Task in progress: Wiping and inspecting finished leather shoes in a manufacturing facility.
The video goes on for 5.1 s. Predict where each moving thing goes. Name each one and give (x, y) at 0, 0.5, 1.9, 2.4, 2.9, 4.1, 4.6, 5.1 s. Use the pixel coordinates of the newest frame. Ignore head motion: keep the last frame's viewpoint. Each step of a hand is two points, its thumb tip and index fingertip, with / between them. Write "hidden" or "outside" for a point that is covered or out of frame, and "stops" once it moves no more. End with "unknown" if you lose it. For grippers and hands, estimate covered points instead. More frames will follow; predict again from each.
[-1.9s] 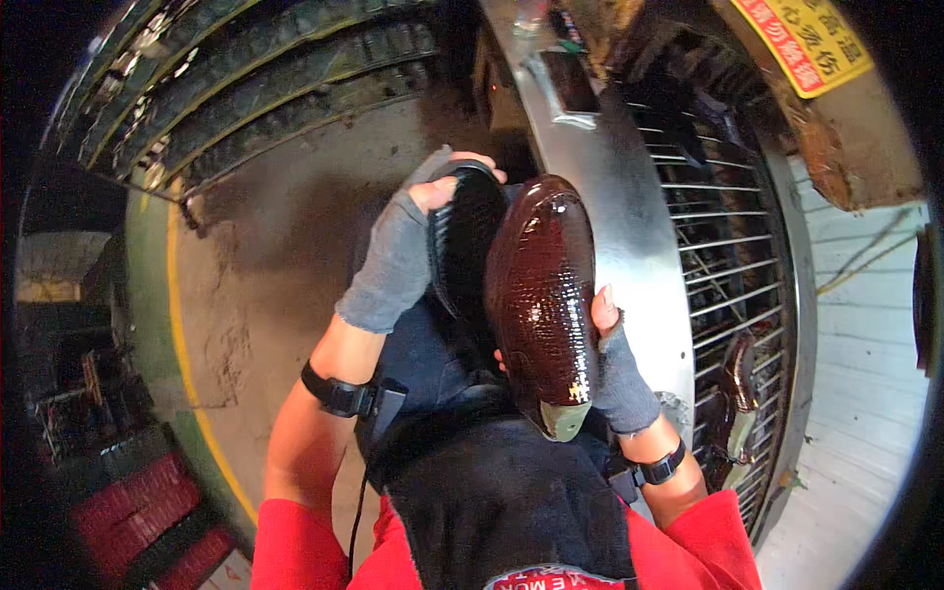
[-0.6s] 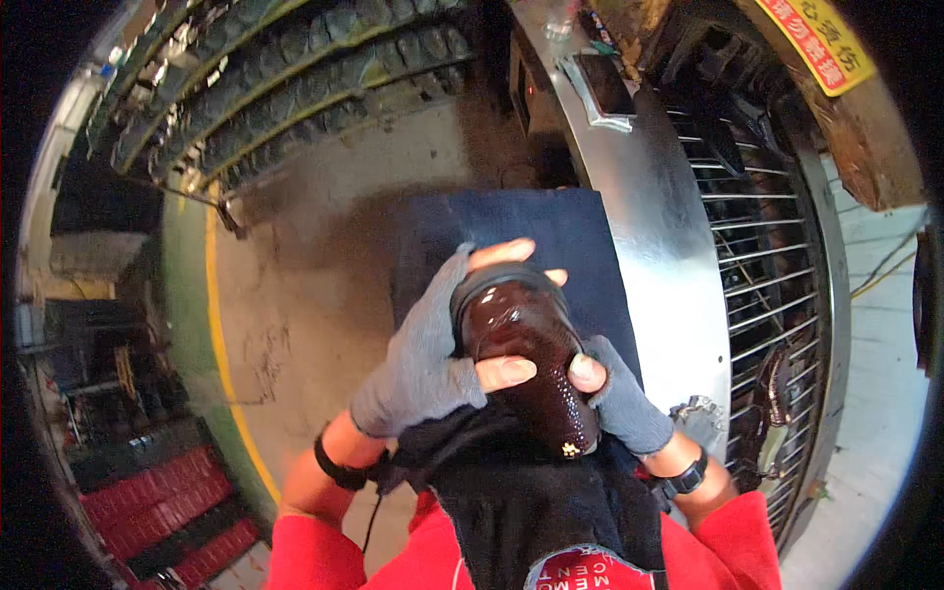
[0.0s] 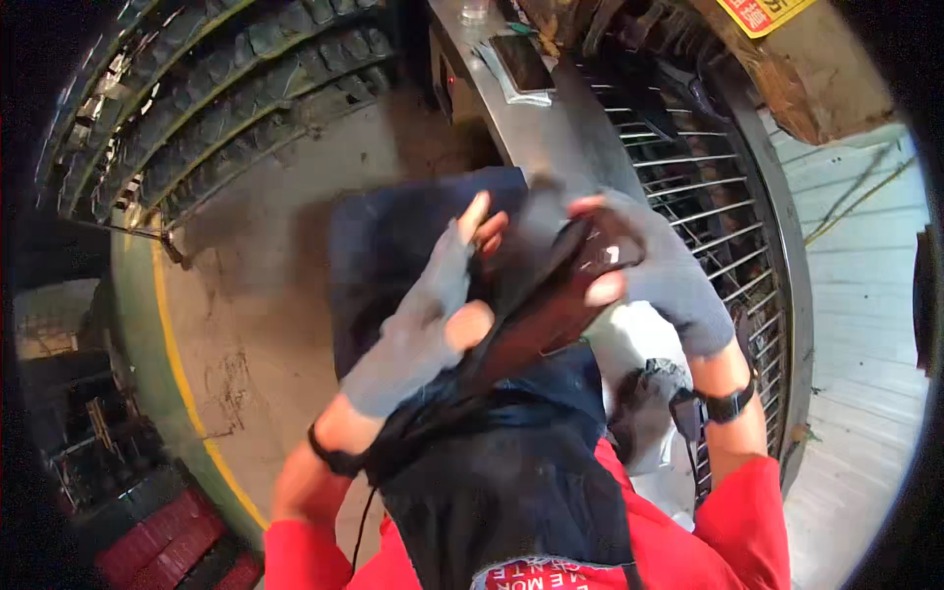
glossy brown leather shoe on a last: (558, 302) (536, 300) (552, 317) (445, 319) (431, 340) (513, 342) (488, 260) (495, 251)
black rubber sole: (509, 273) (479, 293) (485, 339) (492, 319) (489, 329) (433, 362) (432, 265) (463, 235)
left hand: (494, 318)/(481, 199) (476, 291)/(482, 246) (440, 246)/(477, 278) (379, 247)/(442, 247) (322, 268)/(448, 264) (421, 166)/(466, 240) (409, 215)/(422, 179) (441, 258)/(455, 230)
right hand: (595, 294)/(573, 221) (508, 357)/(518, 267) (589, 245)/(515, 281) (446, 542)/(421, 488) (496, 359)/(495, 287) (515, 282)/(471, 294) (496, 246)/(468, 237) (530, 222)/(492, 229)

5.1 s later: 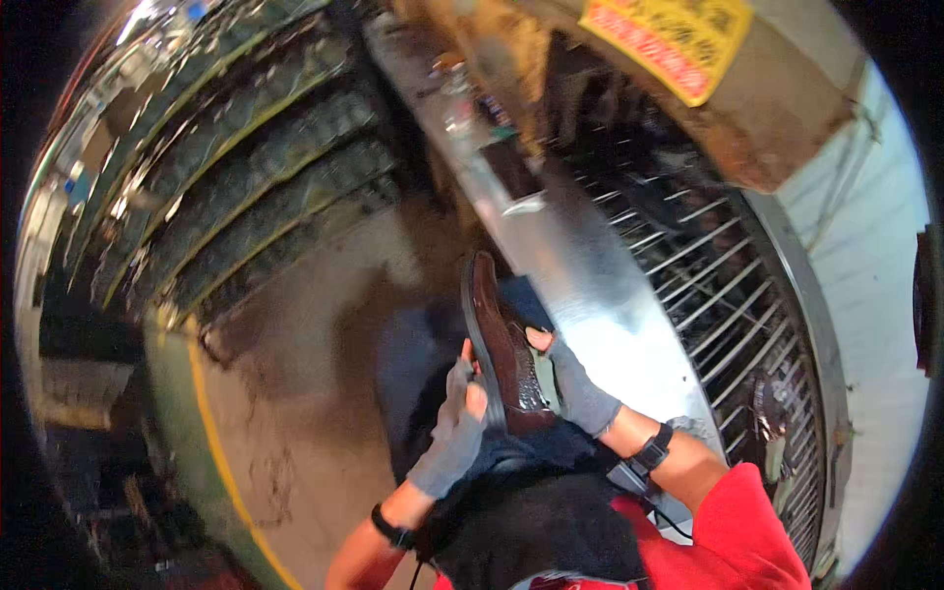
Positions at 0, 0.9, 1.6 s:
glossy brown leather shoe on a last: (512, 351) (753, 363) hidden
black rubber sole: hidden (643, 199) (575, 339)
left hand: (463, 375)/(472, 343) (497, 367)/(508, 366) (577, 373)/(579, 345)
right hand: (535, 327)/(504, 337) (639, 230)/(650, 223) (622, 246)/(615, 281)

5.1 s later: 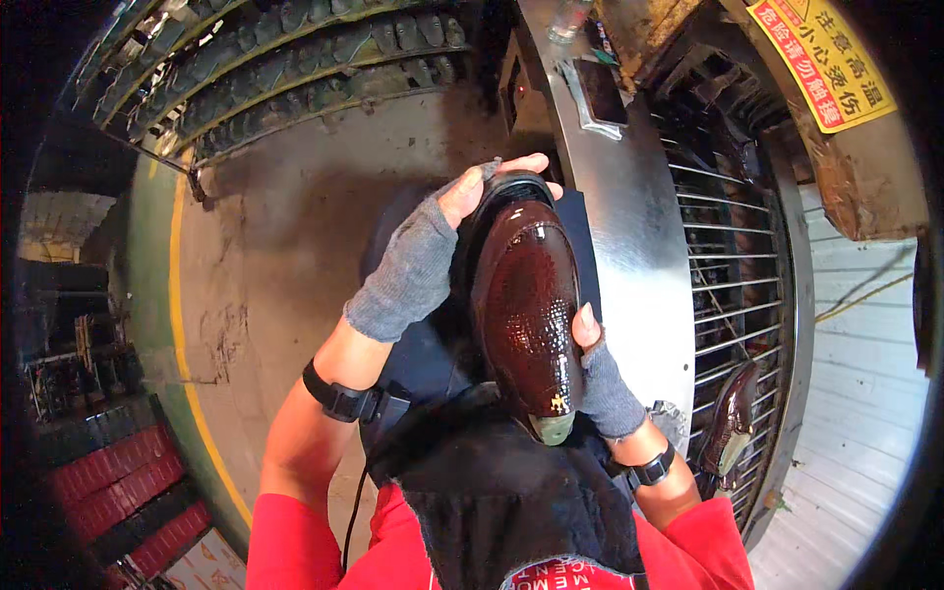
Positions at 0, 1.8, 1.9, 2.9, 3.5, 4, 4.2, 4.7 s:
glossy brown leather shoe on a last: (531, 313) (607, 319) (601, 320) (567, 424) (549, 390) (519, 294) (471, 321) (482, 343)
black rubber sole: (472, 265) (538, 276) (541, 276) (498, 421) (492, 378) (555, 301) (525, 312) (533, 330)
left hand: (472, 159)/(539, 159) (562, 328)/(557, 225) (563, 316)/(561, 233) (526, 323)/(528, 370) (514, 270)/(534, 319) (473, 204)/(527, 238) (418, 239)/(496, 256) (399, 250)/(524, 280)
right hand: (586, 298)/(520, 303) (613, 352)/(610, 264) (598, 361)/(600, 269) (540, 490)/(557, 373) (528, 424)/(546, 342) (439, 524)/(470, 447) (461, 535)/(466, 482) (530, 374)/(528, 308)

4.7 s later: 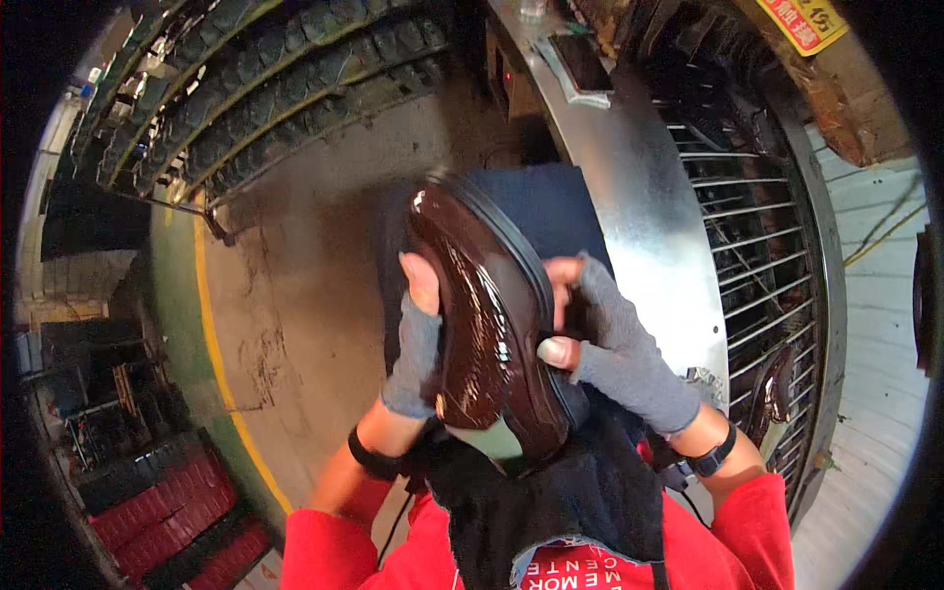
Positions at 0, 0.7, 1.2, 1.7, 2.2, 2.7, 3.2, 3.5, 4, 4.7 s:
glossy brown leather shoe on a last: (479, 327) (448, 351) (514, 356) (518, 272) (523, 205) (736, 294) (763, 388) stops
black rubber sole: (546, 310) (422, 253) (489, 359) (493, 295) (485, 205) (702, 292) hidden hidden hidden hidden
black rubber sole: hidden hidden hidden hidden hidden (699, 123) (699, 123) (695, 131) (640, 241) (537, 262)
left hand: (389, 250)/(520, 260) (490, 314)/(459, 186) (491, 169)/(529, 189) (472, 181)/(462, 144) (489, 238)/(492, 224) (493, 255)/(518, 260) (513, 265)/(526, 261) (515, 278)/(528, 270) (631, 299)/(635, 266) (528, 294)/(535, 286)
right hand: (538, 353)/(531, 288) (511, 337)/(458, 281) (586, 262)/(516, 289) (555, 272)/(525, 264) (542, 222)/(540, 237) (744, 317)/(741, 310) (694, 188)/(707, 171) (700, 161)/(708, 166) (701, 144)/(672, 172) (723, 172)/(735, 151)

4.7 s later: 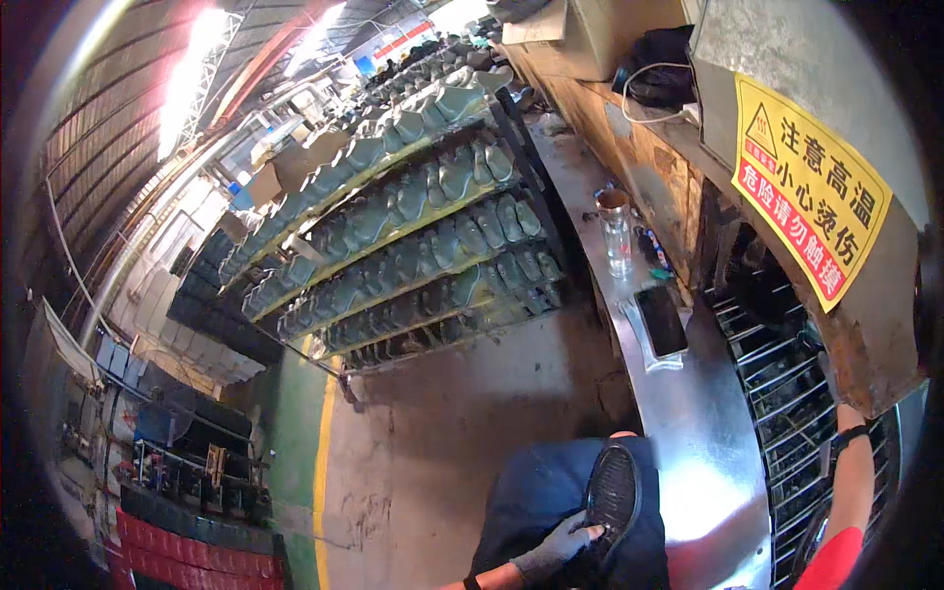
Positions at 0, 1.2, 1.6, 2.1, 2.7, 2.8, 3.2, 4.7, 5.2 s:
glossy brown leather shoe on a last: hidden (578, 558) (645, 532) (590, 545) (572, 554) (571, 563) (543, 580) outside outside
black rubber sole: (608, 509) hidden (587, 532) (526, 521) (527, 514) (526, 518) (519, 542) outside outside
left hand: (601, 529)/(611, 521) (546, 488)/(589, 461) (609, 471)/(605, 442) (513, 465)/(572, 441) (528, 541)/(572, 470) (556, 569)/(570, 480) outside/(521, 510) outside/(563, 578) outside/(585, 587)
right hand: (799, 378)/(812, 345) (619, 565)/(602, 544) (670, 534)/(643, 529) (624, 536)/(590, 529) (621, 540)/(593, 535) (619, 548)/(586, 548) (584, 574)/(565, 575) outside/(585, 585) outside

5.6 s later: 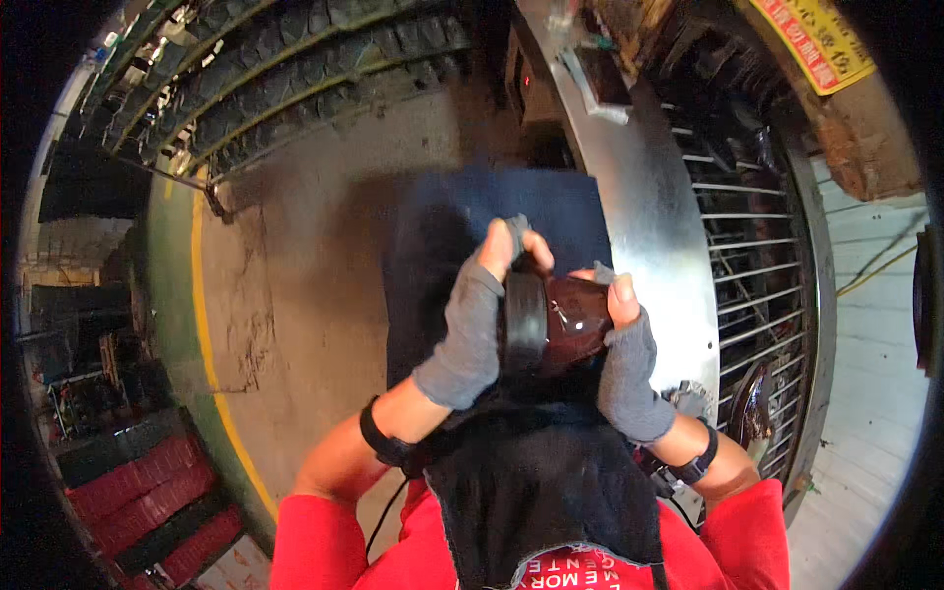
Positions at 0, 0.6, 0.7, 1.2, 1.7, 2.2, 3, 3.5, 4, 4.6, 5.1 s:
glossy brown leather shoe on a last: (575, 322) (487, 314) (477, 324) (512, 331) (541, 339) (555, 339) (528, 325) (533, 358) (552, 353) (552, 350) (556, 343)
black rubber sole: (524, 322) (557, 314) (549, 307) (556, 245) (530, 228) (498, 348) (489, 322) (543, 307) (552, 307) (553, 292) (556, 296)
left hand: (494, 224)/(540, 266) (405, 233)/(487, 235) (383, 241)/(468, 244) (431, 276)/(523, 237) (504, 321)/(495, 251) (505, 139)/(551, 189) (535, 290)/(536, 277) (537, 346)/(530, 305) (538, 335)/(531, 313) (538, 317)/(525, 303) (532, 325)/(526, 298)
right hand: (625, 274)/(572, 282) (473, 519)/(480, 465) (582, 355)/(585, 335) (519, 326)/(576, 202) (539, 332)/(546, 189) (529, 322)/(507, 275) (563, 387)/(565, 352) (577, 315)/(576, 297) (574, 318)/(574, 297) (585, 307)/(577, 280) (620, 197)/(637, 172)

